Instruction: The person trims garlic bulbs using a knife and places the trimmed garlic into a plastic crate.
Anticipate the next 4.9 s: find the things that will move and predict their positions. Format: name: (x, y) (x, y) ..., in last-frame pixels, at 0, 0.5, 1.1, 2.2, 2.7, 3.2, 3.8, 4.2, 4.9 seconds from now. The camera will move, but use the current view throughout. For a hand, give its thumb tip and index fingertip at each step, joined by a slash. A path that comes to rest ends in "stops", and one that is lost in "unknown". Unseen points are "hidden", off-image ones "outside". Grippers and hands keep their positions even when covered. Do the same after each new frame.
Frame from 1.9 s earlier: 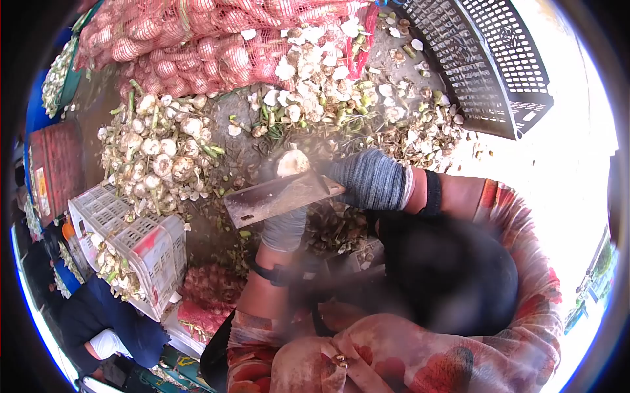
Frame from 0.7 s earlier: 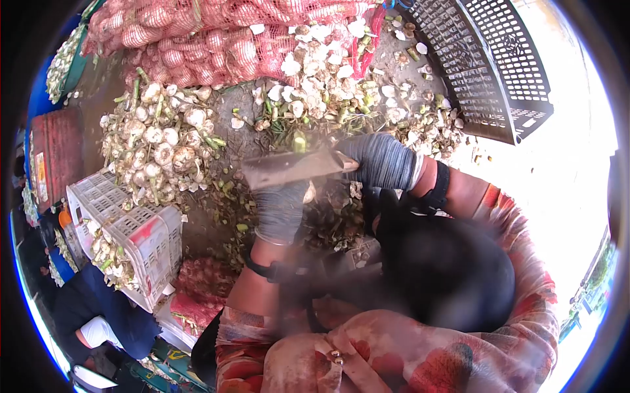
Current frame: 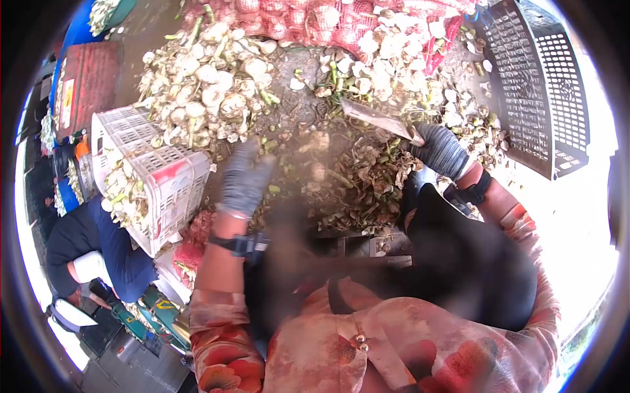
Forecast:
cleaver knife: (380, 121) (347, 144) (393, 74) (379, 126) (383, 111) (354, 161) (387, 79) (385, 88) (352, 129)
garlic bulb: hidden (346, 154) (380, 130) (366, 133) (107, 188) hidden hidden hidden hidden
garlic bulb: hidden hidden hidden hidden (321, 172) (341, 160) (375, 141) (357, 121) (343, 138)
left hand: (266, 160)/(257, 144) (347, 148)/(346, 135) (383, 135)/(377, 112) (386, 143)/(368, 109) (313, 172)/(310, 152) (347, 162)/(347, 155) (384, 153)/(374, 123) (363, 115)/(372, 110) (372, 137)/(371, 133)
right hand: (405, 146)/(415, 138) (393, 155)/(391, 143) (393, 127)/(394, 138) (422, 137)/(420, 125) (413, 135)/(417, 124) (402, 166)/(398, 153) (392, 128)/(397, 133) (404, 130)/(408, 120) (400, 153)/(400, 132)

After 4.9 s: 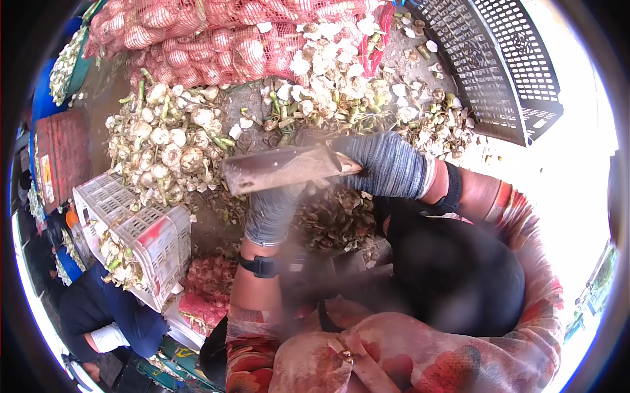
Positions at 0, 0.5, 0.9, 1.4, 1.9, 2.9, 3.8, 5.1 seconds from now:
cleaver knife: (287, 168) (296, 210) (339, 127) (355, 117) (353, 135) (357, 115) (315, 135) (306, 181)
garlic bulb: (292, 171) (293, 176) (270, 193) hidden hidden hidden hidden hidden
left hand: (310, 170)/(313, 163) (294, 205)/(282, 184) (296, 204)/(276, 183) (81, 235)/(66, 250) (172, 140)/(158, 131) (265, 87)/(244, 81) (300, 149)/(296, 135) (313, 177)/(289, 144)
right hand: (341, 178)/(338, 156) (357, 189)/(340, 175) (381, 137)/(377, 124) (384, 136)/(384, 124) (377, 154)/(379, 137) (380, 143)/(386, 131) (360, 144)/(359, 134) (376, 167)/(353, 147)

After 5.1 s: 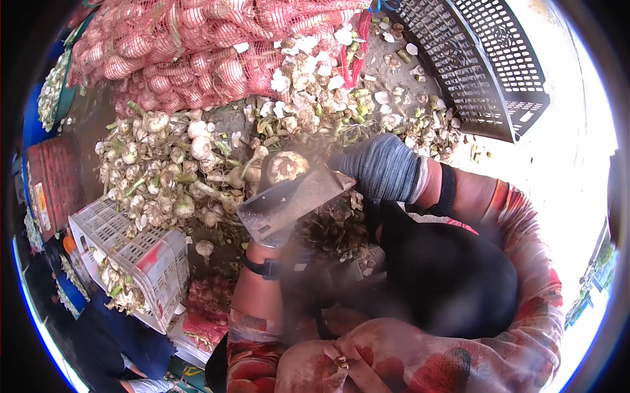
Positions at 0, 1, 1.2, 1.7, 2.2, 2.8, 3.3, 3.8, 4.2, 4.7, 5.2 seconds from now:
cleaver knife: (293, 201) (264, 203) (264, 209) (323, 148) (322, 145) (316, 132) (303, 130) (306, 135) (314, 147) (306, 173) (322, 156)
garlic bulb: (286, 169) (242, 182) (248, 182) (218, 222) hidden hidden hidden hidden hidden hidden hidden
left hand: (301, 195)/(275, 164) (246, 196)/(233, 181) (246, 197)/(238, 177) (233, 222)/(200, 209) (258, 160)/(244, 150) (252, 156)/(242, 145) (257, 220)/(248, 209) (191, 282)/(185, 271) (171, 334)/(157, 326) (275, 207)/(264, 206) (285, 203)/(279, 191)
right hand: (362, 182)/(337, 164) (322, 189)/(310, 176) (322, 192)/(311, 179) (357, 157)/(357, 143) (352, 163)/(355, 146) (345, 161)/(347, 152) (329, 161)/(335, 150) (324, 161)/(329, 151) (325, 168)/(333, 158) (337, 185)/(340, 166) (345, 175)/(346, 159)

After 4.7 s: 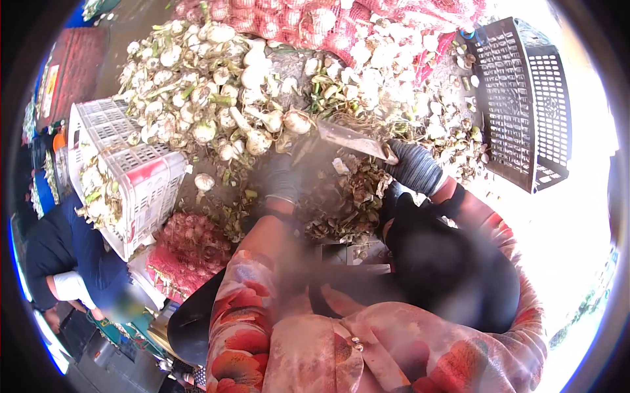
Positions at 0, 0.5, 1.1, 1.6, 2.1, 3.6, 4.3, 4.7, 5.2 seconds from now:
cleaver knife: (354, 141) (376, 132) (379, 89) (341, 179) (385, 112) (339, 179) (415, 92) (344, 148) (388, 122)
garlic bulb: hidden hidden (369, 126) (340, 142) (343, 167) hidden hidden hidden hidden
garlic bulb: (297, 122) (297, 122) (297, 122) (297, 122) (297, 122) (329, 143) (347, 158) (352, 170) (242, 161)
left hand: (302, 164)/(289, 159) (327, 160)/(324, 146) (389, 144)/(377, 119) (314, 155)/(321, 130) (370, 188)/(349, 145) (303, 149)/(316, 144) (378, 183)/(355, 137) (361, 160)/(353, 131) (235, 136)/(232, 129)
right hand: (380, 164)/(387, 149) (392, 158)/(394, 145) (386, 135)/(386, 134) (404, 173)/(390, 155) (415, 134)/(416, 125) (395, 173)/(385, 151) (417, 129)/(413, 129) (384, 181)/(377, 140) (411, 145)/(418, 141)

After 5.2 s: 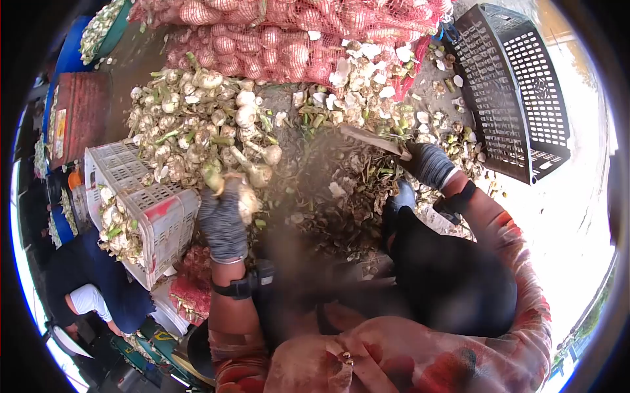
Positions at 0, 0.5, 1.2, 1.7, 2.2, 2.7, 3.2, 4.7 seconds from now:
cleaver knife: (374, 140) (358, 143) (322, 196) (381, 125) (327, 172) (378, 124) (351, 152) (327, 189)
garlic bulb: (272, 154) (273, 153) (323, 166) (330, 178) (344, 189) (104, 217) hidden hidden
garlic bulb: (259, 175) (259, 175) (259, 175) (259, 175) (259, 175) (259, 175) (270, 167) (325, 159)
left hand: (229, 177)/(227, 171) (274, 166)/(268, 138) (323, 191)/(327, 174) (361, 189)/(332, 159) (338, 175)/(331, 157) (108, 225)/(119, 193) (258, 156)/(258, 156) (326, 192)/(324, 168)
right hand: (399, 160)/(406, 154) (380, 167)/(389, 156) (375, 193)/(363, 172) (390, 158)/(393, 153) (364, 190)/(364, 165) (393, 153)/(401, 150) (376, 172)/(387, 163) (389, 185)/(378, 169)

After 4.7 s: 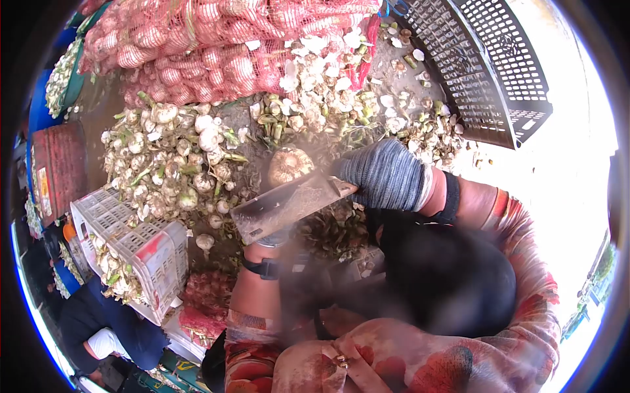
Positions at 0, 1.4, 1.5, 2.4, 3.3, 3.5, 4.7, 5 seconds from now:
cleaver knife: (289, 204) (338, 143) (337, 147) (330, 162) (308, 168) (310, 168) (283, 223) (301, 205)
garlic bulb: (290, 168) (95, 224) (95, 224) hidden hidden hidden hidden hidden
left hand: (295, 203)/(290, 179) (242, 217)/(232, 210) (237, 214)/(224, 208) (227, 187)/(213, 192) (175, 363)/(178, 365) (161, 334)/(163, 332) (284, 213)/(278, 192) (296, 211)/(292, 190)
right hand: (354, 186)/(339, 172) (367, 162)/(368, 147) (368, 163)/(368, 148) (356, 175)/(361, 162) (334, 180)/(335, 169) (337, 178)/(337, 163) (335, 200)/(318, 186) (344, 185)/(334, 173)

